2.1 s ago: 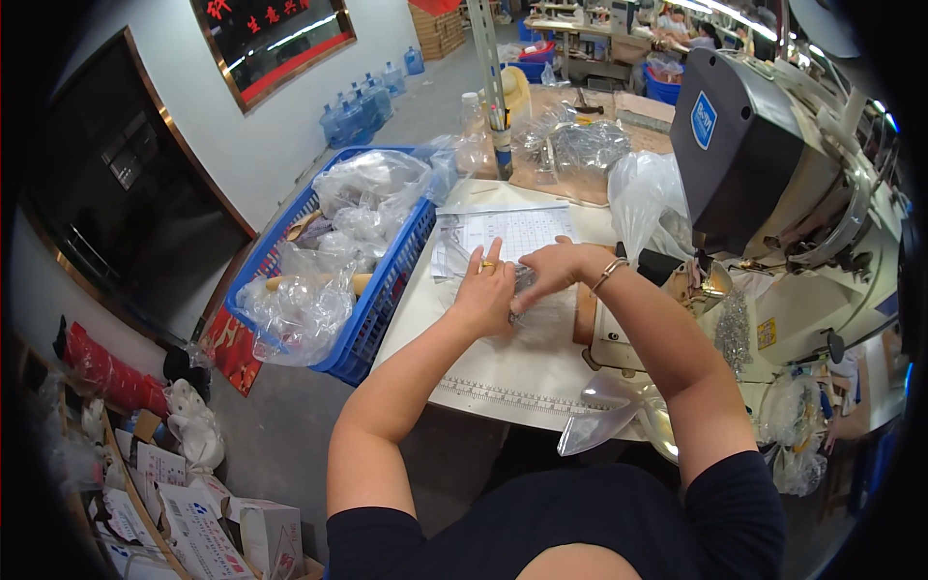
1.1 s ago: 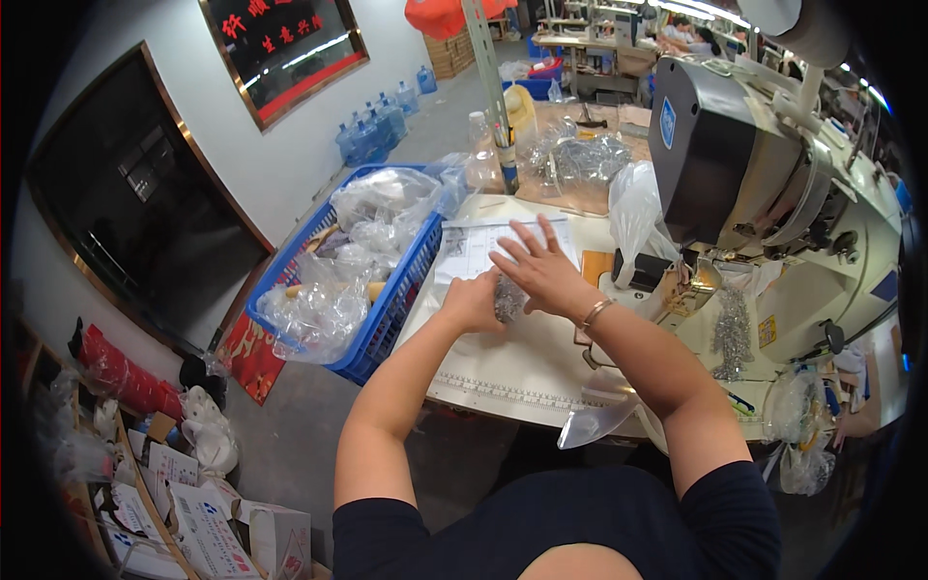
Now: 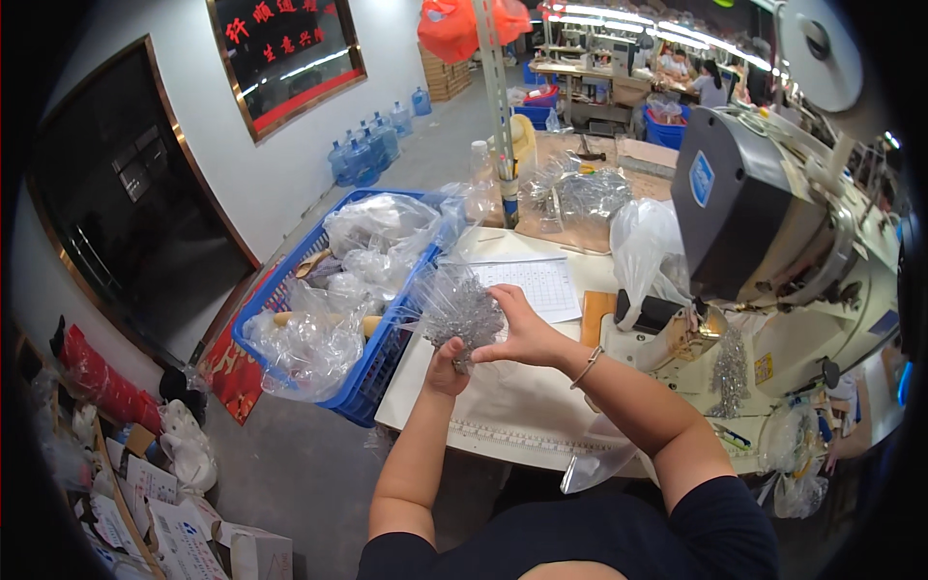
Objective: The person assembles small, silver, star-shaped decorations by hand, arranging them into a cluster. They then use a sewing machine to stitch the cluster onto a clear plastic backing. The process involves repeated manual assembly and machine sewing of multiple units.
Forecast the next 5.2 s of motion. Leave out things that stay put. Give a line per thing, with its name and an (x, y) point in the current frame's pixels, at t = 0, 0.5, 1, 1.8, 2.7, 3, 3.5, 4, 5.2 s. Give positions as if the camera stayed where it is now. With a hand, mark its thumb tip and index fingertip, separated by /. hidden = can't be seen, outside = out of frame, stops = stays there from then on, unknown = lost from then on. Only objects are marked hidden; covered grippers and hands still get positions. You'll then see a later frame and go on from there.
bundle of silver decorations on clear plastic: (463, 316) (441, 323) (443, 330) (450, 339) (512, 377) (444, 355) (456, 297) stops
long cream fabric strip: hidden hidden hidden (529, 150) (655, 29) (523, 181) (578, 254) (608, 311) (608, 311)
stack of clear plastic backings: (603, 461) (603, 461) (603, 461) (603, 461) (603, 461) (603, 461) (603, 461) (603, 461) (637, 454)
left hand: (457, 340)/(473, 307) (414, 356)/(441, 301) (412, 364)/(448, 306) (413, 371)/(456, 305) (530, 432)/(519, 368) (456, 397)/(453, 339) (450, 293)/(443, 297) (444, 276)/(428, 268) (616, 473)/(641, 424)
right hand: (477, 361)/(489, 290) (511, 248)/(506, 254) (541, 165)/(536, 175) (530, 130)/(527, 138) unknown

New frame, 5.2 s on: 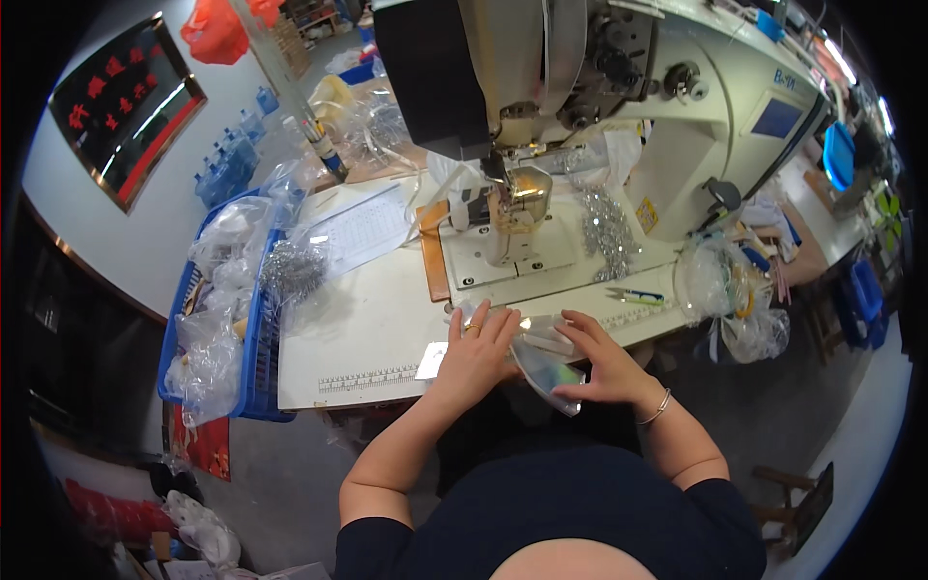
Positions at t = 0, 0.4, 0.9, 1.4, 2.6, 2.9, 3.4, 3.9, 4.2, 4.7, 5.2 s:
stack of clear plastic backings: (519, 349) (555, 311) (546, 313) (511, 340) stops
single clear plastic backing: hidden hidden hidden (527, 307) (541, 318) (544, 296) (535, 301) stops
silver star-shaped rhinestone decoration: hidden hidden hidden (614, 248) (617, 248) (550, 297) (535, 303) stops
left hand: (519, 375)/(517, 317) (543, 315)/(529, 286) (524, 316)/(528, 314) (504, 320)/(506, 314) (515, 322)/(523, 314) (543, 300)/(542, 292) (523, 301)/(520, 295) stops
right hand: (564, 387)/(565, 323) (569, 308)/(565, 277) (563, 326)/(557, 286) (609, 261)/(622, 239) (635, 245)/(627, 232) (559, 293)/(557, 281) (551, 298)/(541, 284) stops

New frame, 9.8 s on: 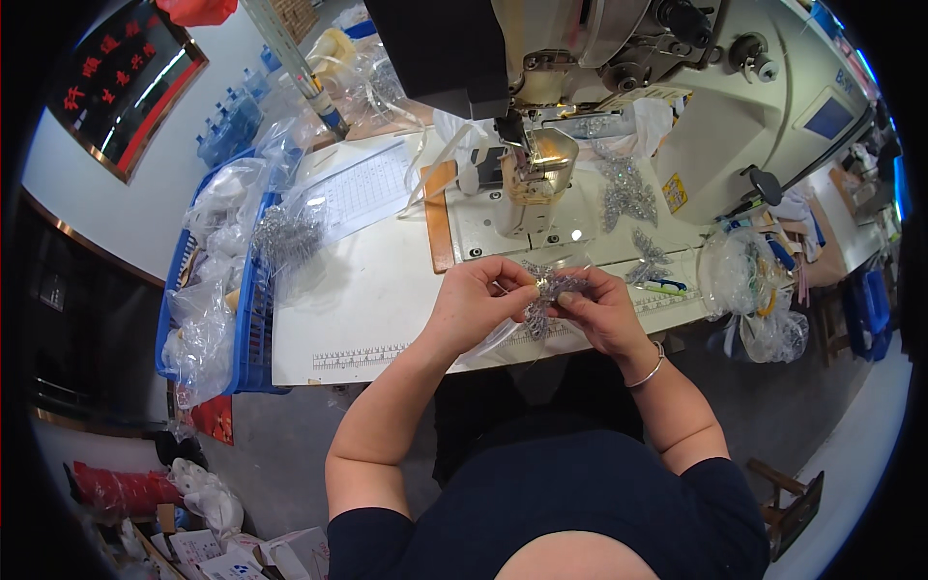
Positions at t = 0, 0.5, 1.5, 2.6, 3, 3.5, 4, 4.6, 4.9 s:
single clear plastic backing: (544, 283) (544, 285) (546, 289) (535, 277) (530, 270) (532, 274) (528, 269) (528, 255) (529, 218)
silver star-shaped rhinestone decoration: (544, 291) (545, 293) (546, 295) (537, 271) (517, 268) (523, 268) (522, 264) (519, 248) (524, 205)
left hand: (534, 293)/(529, 288) (536, 295)/(528, 291) (538, 303)/(517, 256) (522, 284)/(525, 269) (506, 279)/(509, 270) (513, 279)/(515, 272) (514, 283)/(506, 269) (511, 258)/(505, 246) (508, 217)/(503, 201)
right hand: (565, 297)/(554, 274) (565, 295)/(555, 275) (552, 306)/(557, 280) (539, 291)/(548, 238) (614, 273)/(613, 229) (553, 279)/(556, 264) (547, 275)/(552, 270) (548, 254)/(553, 251) (550, 218)/(556, 215)

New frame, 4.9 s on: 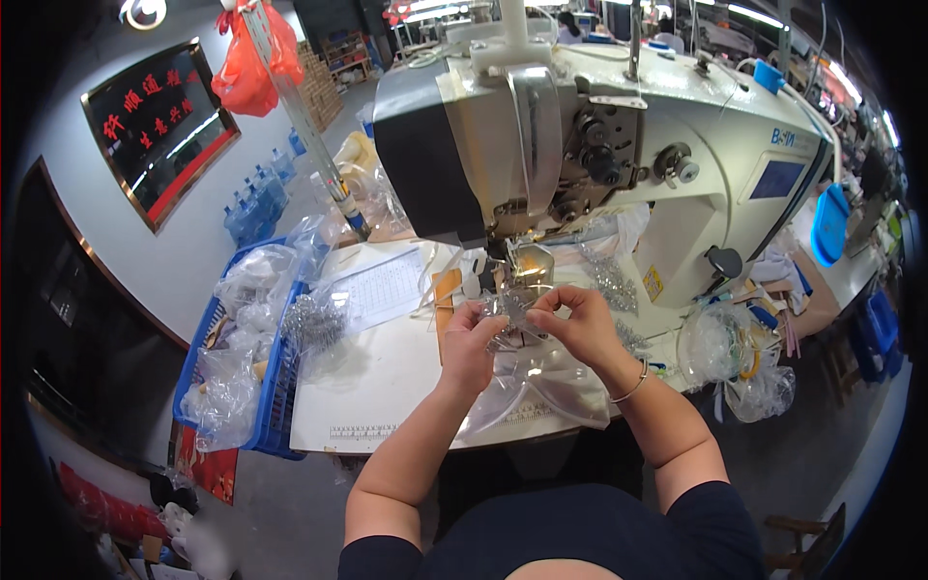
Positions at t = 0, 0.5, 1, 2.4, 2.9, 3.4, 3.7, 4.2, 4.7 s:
single clear plastic backing: (516, 319) (521, 320) (514, 286) (512, 299) (513, 362) (517, 371) (519, 374) (520, 376) (525, 385)
silver star-shaped rhinestone decoration: (512, 309) (519, 312) (514, 273) (507, 288) (498, 359) (496, 369) (499, 372) (507, 382) (531, 400)
green and blue thread snips: (654, 368) (654, 368) hidden hidden (642, 361) (637, 362) (637, 360) (535, 381) (571, 402)
left hand: (499, 319)/(496, 306) (507, 308)/(511, 302) (495, 270)/(499, 262) (495, 301)/(499, 285) (486, 375)/(482, 352) (482, 388)/(477, 366) (485, 393)/(481, 368) (499, 401)/(493, 376) (507, 419)/(521, 418)
right hand: (533, 318)/(539, 316) (540, 309)/(547, 313) (531, 266)/(536, 270) (538, 296)/(545, 293) (644, 365)/(645, 350) (638, 377)/(642, 364) (653, 363)/(649, 356) (541, 395)/(550, 371) (581, 415)/(589, 394)

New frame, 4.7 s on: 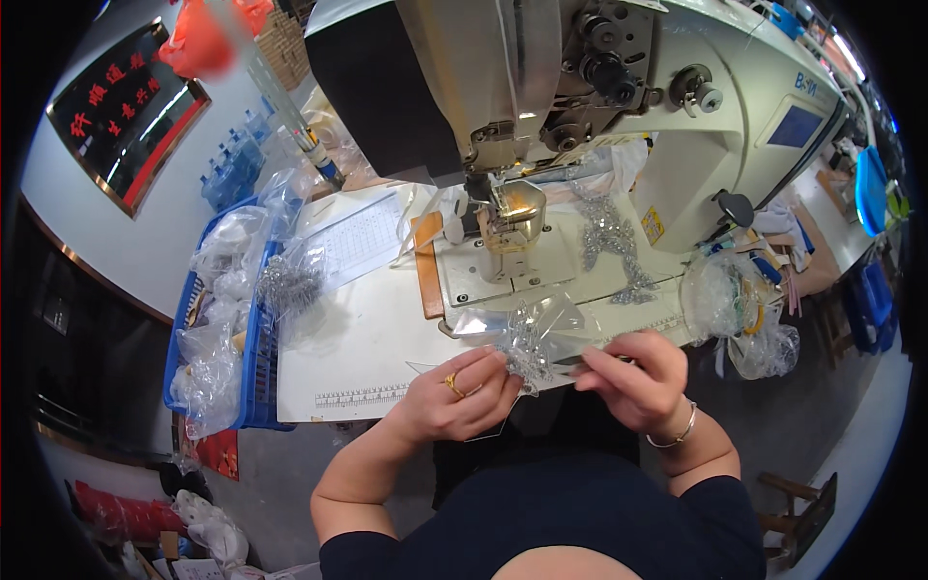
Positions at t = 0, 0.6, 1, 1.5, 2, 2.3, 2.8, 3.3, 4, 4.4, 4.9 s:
single clear plastic backing: (518, 341) (515, 340) (513, 340) (513, 339) (512, 336) (512, 338) (522, 334) (517, 339) (504, 327) (471, 319) (475, 336)
silver star-shaped rhinestone decoration: (525, 358) (529, 366) (530, 367) (532, 368) (532, 366) (533, 367) (508, 326) (515, 351) (490, 330) (470, 321) (475, 332)
green and blue thread snips: (571, 362) (557, 352) (560, 355) (548, 358) (548, 357) (547, 360) (615, 299) (574, 314) (565, 316) (560, 317) (583, 283)
left hand: (499, 380)/(515, 380) (506, 394)/(519, 385) (506, 390)/(519, 387) (509, 395)/(518, 391) (510, 394)/(516, 390) (511, 392)/(518, 389) (489, 349)/(494, 323) (493, 355)/(504, 336) (487, 342)/(488, 315) (461, 334)/(448, 308) (473, 345)/(452, 320)
right hand: (582, 377)/(592, 354) (558, 367)/(559, 352) (569, 366)/(573, 352) (558, 369)/(565, 353) (558, 369)/(563, 351) (557, 366)/(564, 347) (635, 288)/(589, 270) (545, 354)/(540, 337) (537, 370)/(518, 361) (535, 328)/(523, 304) (544, 291)/(551, 267)

